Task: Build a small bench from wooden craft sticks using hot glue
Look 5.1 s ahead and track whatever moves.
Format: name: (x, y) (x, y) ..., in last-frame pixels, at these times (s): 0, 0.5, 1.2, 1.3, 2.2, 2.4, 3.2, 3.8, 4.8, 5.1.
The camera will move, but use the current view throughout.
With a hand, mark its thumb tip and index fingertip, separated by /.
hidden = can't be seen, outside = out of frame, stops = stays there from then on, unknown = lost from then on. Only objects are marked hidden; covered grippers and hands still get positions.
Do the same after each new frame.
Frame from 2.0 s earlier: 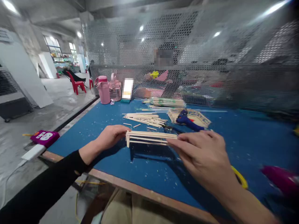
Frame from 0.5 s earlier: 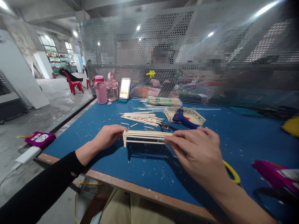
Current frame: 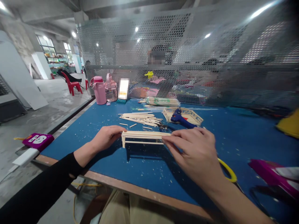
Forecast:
wooden craft-stick bench: (146, 138) (145, 139) (146, 139) (147, 140) (146, 150) (146, 150) (139, 139) (127, 142) (145, 142) (141, 140)
left hand: (122, 133)/(127, 133) (122, 134)/(127, 133) (121, 134)/(127, 133) (122, 136)/(126, 137) (124, 137)/(127, 139) (120, 137)/(118, 129) (134, 164)/(139, 155) (102, 143)/(110, 135) (121, 145)/(118, 138) (122, 153)/(121, 142)
right hand: (165, 139)/(164, 140) (167, 139)/(164, 140) (165, 145)/(169, 121) (166, 148)/(172, 124) (170, 154)/(173, 131) (166, 156)/(164, 144) (142, 157)/(146, 156) (160, 159)/(155, 146) (162, 149)/(161, 140) (160, 152)/(162, 147)

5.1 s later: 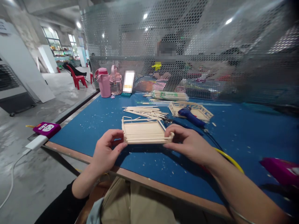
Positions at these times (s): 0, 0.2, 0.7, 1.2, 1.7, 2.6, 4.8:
wooden craft-stick bench: (145, 133) (146, 130) (147, 130) (147, 130) (147, 127) (145, 136) (153, 133)
left hand: (125, 144)/(124, 133) (125, 147)/(127, 138) (122, 135)/(126, 131) (124, 133)/(126, 119) (124, 133)/(120, 112) (123, 132)/(116, 114) (129, 135)/(125, 126)
right hand: (164, 144)/(166, 139) (165, 140)/(169, 141) (167, 134)/(169, 121) (168, 128)/(164, 124) (167, 127)/(172, 112) (171, 127)/(172, 119) unknown

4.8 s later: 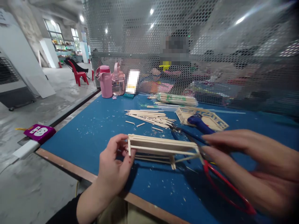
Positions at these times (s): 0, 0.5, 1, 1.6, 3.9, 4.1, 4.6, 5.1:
wooden craft-stick bench: (161, 149) (149, 148) (148, 141) (149, 142) (149, 150) (149, 150) (153, 148) (154, 148)
left hand: (131, 150)/(127, 138) (132, 149)/(128, 132) (128, 146)/(125, 133) (127, 145)/(127, 135) (130, 164)/(132, 144) (128, 165)/(131, 140) (127, 162)/(131, 139) (128, 162)/(132, 140)

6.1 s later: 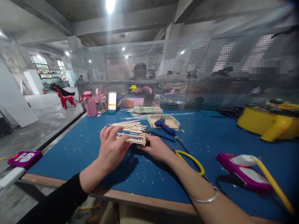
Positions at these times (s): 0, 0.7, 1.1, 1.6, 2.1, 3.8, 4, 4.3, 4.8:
left hand: (127, 141)/(127, 137) (135, 143)/(135, 142) (135, 143)/(136, 144) (114, 138)/(109, 133) (118, 142)/(117, 140) (118, 141)/(120, 139) stops
right hand: (139, 147)/(135, 141) (138, 147)/(137, 144) (138, 147)/(137, 144) (143, 142)/(138, 137) (150, 142)/(144, 128) (150, 129)/(143, 123) (154, 139)/(149, 139) (146, 142)/(145, 140) (140, 137)/(138, 130)

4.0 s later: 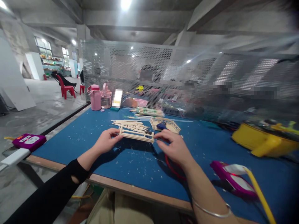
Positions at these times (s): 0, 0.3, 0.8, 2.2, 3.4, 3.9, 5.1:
wooden craft-stick bench: (136, 136) (136, 134) (136, 134) (134, 133) (132, 131) (137, 130) (136, 131)
left hand: (123, 136)/(125, 134) (123, 136)/(124, 134) (122, 136)/(125, 133) (146, 141)/(144, 135) (141, 138)/(142, 136) (115, 126)/(117, 124) (120, 132)/(120, 125)
right hand: (159, 139)/(154, 139) (150, 141)/(149, 139) (147, 135)/(145, 129) (142, 140)/(142, 138) (140, 139)/(140, 138) (146, 137)/(143, 131) (145, 138)/(143, 133)

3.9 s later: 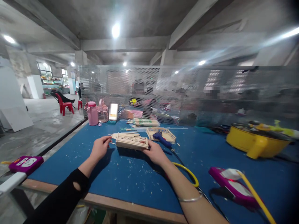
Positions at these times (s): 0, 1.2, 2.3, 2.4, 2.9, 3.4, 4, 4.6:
left hand: (111, 140)/(113, 138) (116, 146)/(116, 139) (118, 144)/(118, 140) (118, 145)/(118, 140) (117, 143)/(118, 140) (117, 143)/(117, 140) (119, 145)/(119, 142) (120, 130)/(122, 130)
right hand: (141, 148)/(138, 143) (140, 149)/(138, 145) (120, 142)/(119, 142) (120, 142)/(119, 142) (151, 128)/(150, 131) (146, 142)/(144, 137) (138, 145)/(136, 140) (151, 132)/(148, 133)

